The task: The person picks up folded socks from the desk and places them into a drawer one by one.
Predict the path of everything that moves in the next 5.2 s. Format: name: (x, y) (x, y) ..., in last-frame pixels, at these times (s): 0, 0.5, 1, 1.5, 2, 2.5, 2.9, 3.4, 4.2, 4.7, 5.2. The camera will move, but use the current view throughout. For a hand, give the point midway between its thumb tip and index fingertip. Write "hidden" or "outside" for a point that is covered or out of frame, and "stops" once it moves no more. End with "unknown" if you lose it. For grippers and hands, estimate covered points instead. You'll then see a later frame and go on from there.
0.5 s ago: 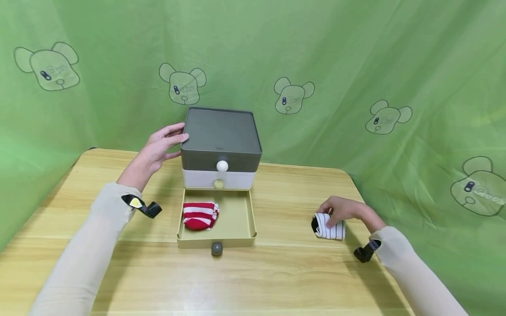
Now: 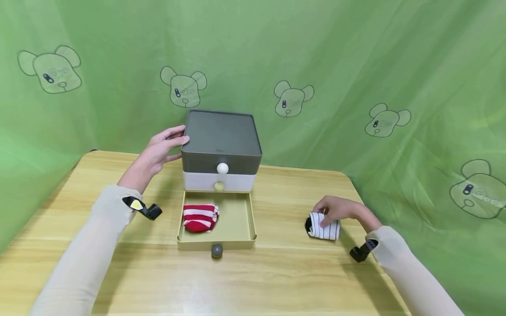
white folded sock with black stripes: (323, 226) (300, 210) (273, 199) (247, 203) (237, 208) (236, 213) (235, 215) stops
right hand: (329, 222) (306, 206) (279, 196) (254, 199) (244, 204) (244, 210) (243, 210) (241, 211) (240, 209) (233, 226) (235, 265)

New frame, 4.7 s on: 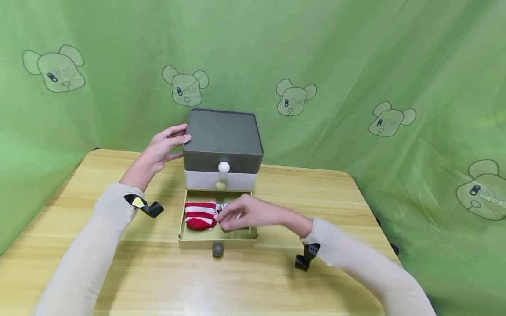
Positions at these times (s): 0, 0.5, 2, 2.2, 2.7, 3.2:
white folded sock with black stripes: (232, 214) (232, 214) (234, 203) (235, 201) (234, 195) hidden
yellow drawer with gray knob: (218, 221) (218, 221) (217, 211) (218, 209) (218, 202) (219, 198)
right hand: (234, 225) (236, 264) (227, 238) (228, 234) (228, 220) (229, 211)

